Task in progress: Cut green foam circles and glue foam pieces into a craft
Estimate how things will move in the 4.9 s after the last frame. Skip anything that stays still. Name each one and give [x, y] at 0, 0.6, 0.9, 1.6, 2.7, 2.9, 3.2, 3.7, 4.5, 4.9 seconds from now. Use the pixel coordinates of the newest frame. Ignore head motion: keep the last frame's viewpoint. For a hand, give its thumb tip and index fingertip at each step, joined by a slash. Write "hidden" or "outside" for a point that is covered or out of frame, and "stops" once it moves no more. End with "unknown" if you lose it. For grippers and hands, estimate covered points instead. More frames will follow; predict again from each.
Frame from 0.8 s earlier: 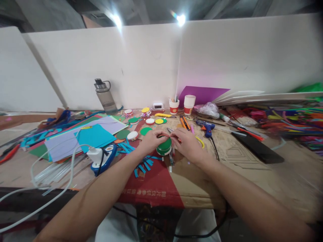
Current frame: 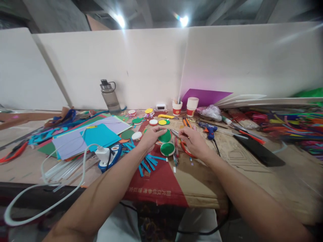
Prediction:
green foam circle: [165, 136] [158, 130] [160, 130] [164, 129] [165, 133] [165, 134] [167, 132] [170, 127] [172, 130] [171, 130]
white paper cup base lined with green: [168, 149] [167, 150] [166, 142] [164, 123] [167, 129] [165, 132] [165, 130] stops
left hand: [169, 131]/[166, 130] [159, 125]/[155, 126] [161, 125]/[159, 126] [160, 122]/[162, 124] [162, 123]/[167, 127] [161, 123]/[164, 125] [172, 132]/[166, 125] [169, 131]/[169, 119] stops
right hand: [182, 134]/[180, 139] [170, 157]/[167, 152] [172, 143]/[173, 147] [170, 124]/[171, 124] [168, 134]/[167, 126] [167, 137]/[163, 128] [169, 138]/[163, 127] [171, 136]/[167, 120] [172, 139]/[166, 120] [170, 139]/[165, 121]

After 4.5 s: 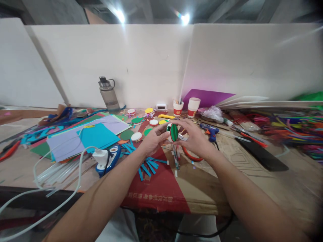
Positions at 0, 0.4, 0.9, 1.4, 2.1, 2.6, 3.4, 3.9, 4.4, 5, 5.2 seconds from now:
yellow-handled scissors: [201, 145] [201, 145] [201, 145] [201, 145] [201, 145] [201, 145] [201, 145] [201, 145] [201, 145] [188, 143] [186, 141]
green foam circle: [174, 132] [173, 132] [158, 131] [159, 129] [171, 133] [169, 131] [160, 127] [166, 133] [169, 135] [169, 133] [167, 130]
left hand: [172, 133]/[174, 121] [171, 135]/[174, 122] [157, 132]/[163, 124] [161, 130]/[165, 124] [173, 136]/[173, 128] [170, 135]/[169, 130] [158, 130]/[161, 125] [166, 135]/[168, 129] [169, 139]/[174, 129] [164, 137]/[169, 129] [163, 135]/[166, 129]
right hand: [174, 141]/[169, 122] [172, 141]/[168, 123] [168, 140]/[171, 120] [168, 141]/[169, 123] [173, 140]/[171, 126] [171, 137]/[173, 124] [177, 131]/[176, 128] [170, 143]/[169, 124] [174, 142]/[167, 126] [186, 138]/[187, 131] [193, 152]/[189, 141]

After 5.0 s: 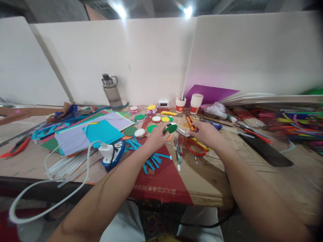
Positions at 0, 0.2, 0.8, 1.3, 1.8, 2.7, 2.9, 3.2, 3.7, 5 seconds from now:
yellow-handled scissors: [191, 138] [189, 137] [187, 127] [200, 133] stops
green foam circle: [172, 128] [169, 126] [167, 129] [173, 133] [174, 131] [175, 131] [175, 131] [176, 132] [177, 133] [187, 152]
white paper cup base lined with green: hidden hidden hidden hidden [169, 129] [169, 130] [169, 130] [170, 129] [171, 129] [154, 120]
left hand: [166, 133]/[171, 125] [165, 131]/[169, 125] [167, 131]/[168, 124] [169, 136]/[177, 125] [172, 128]/[177, 123] [171, 123]/[177, 125] [171, 124]/[177, 125] [171, 123]/[177, 126] [171, 124]/[176, 128] [147, 111]/[157, 115]
right hand: [189, 134]/[189, 127] [195, 147]/[192, 137] [186, 132]/[185, 124] [173, 140]/[169, 125] [176, 138]/[170, 124] [177, 137]/[173, 124] [177, 136]/[173, 124] [179, 133]/[175, 127] [183, 131]/[183, 129] [169, 136]/[169, 130]

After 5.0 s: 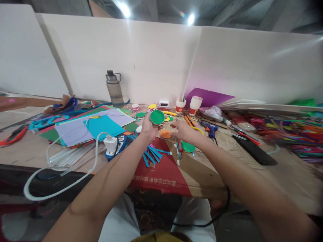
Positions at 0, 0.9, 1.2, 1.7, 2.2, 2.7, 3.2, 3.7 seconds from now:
white paper cup base lined with green: [157, 118] [163, 122] [168, 124] stops
orange foam circle: [166, 134] [177, 121] [175, 122] stops
left hand: [151, 108]/[160, 113] [160, 114]/[166, 118] [167, 116]/[172, 119] [168, 117]/[175, 119] [173, 120]/[175, 120] [176, 124]/[175, 123] [171, 119]/[177, 123] [170, 118]/[175, 121]
right hand: [170, 134]/[170, 128] [176, 126]/[178, 113] [175, 129]/[176, 113] [173, 130]/[172, 114] [173, 130]/[172, 115] [177, 124]/[177, 121] [177, 124]/[178, 121] [178, 126]/[179, 114]

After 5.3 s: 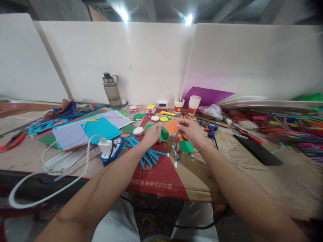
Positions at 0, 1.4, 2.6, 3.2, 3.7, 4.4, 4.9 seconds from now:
orange foam circle: [172, 127] [172, 129] [150, 114] [151, 115] [151, 115] [150, 115] [153, 117]
left hand: [164, 125]/[164, 130] [167, 120]/[170, 125] [151, 109]/[149, 111] [152, 111]/[150, 112] [151, 110]/[149, 113] [151, 111]/[149, 113] [155, 113]/[153, 114]
right hand: [174, 126]/[176, 124] [175, 128]/[176, 126] [155, 156]/[152, 154] [154, 156]/[151, 151] [157, 148]/[151, 149] [154, 149]/[151, 152] [161, 143]/[158, 144]

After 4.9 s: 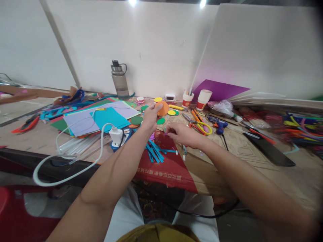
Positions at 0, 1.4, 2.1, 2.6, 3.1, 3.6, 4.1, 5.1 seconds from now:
orange foam circle: [163, 108] [154, 103] [155, 104] [155, 104] [154, 104] [155, 105] [161, 110] [179, 125]
purple foam strip: [152, 136] hidden hidden hidden hidden hidden [168, 123] [184, 119]
left hand: [165, 104]/[162, 105] [155, 98]/[153, 101] [155, 99]/[154, 101] [155, 99]/[154, 101] [155, 99]/[154, 101] [155, 101]/[155, 102] [162, 107]/[162, 109] [183, 123]/[183, 124]
right hand: [170, 135]/[166, 136] [155, 134]/[154, 134] [155, 137]/[152, 137] [155, 136]/[153, 136] [154, 134]/[153, 134] [159, 132]/[156, 131] [171, 124]/[170, 123] [186, 116]/[186, 116]

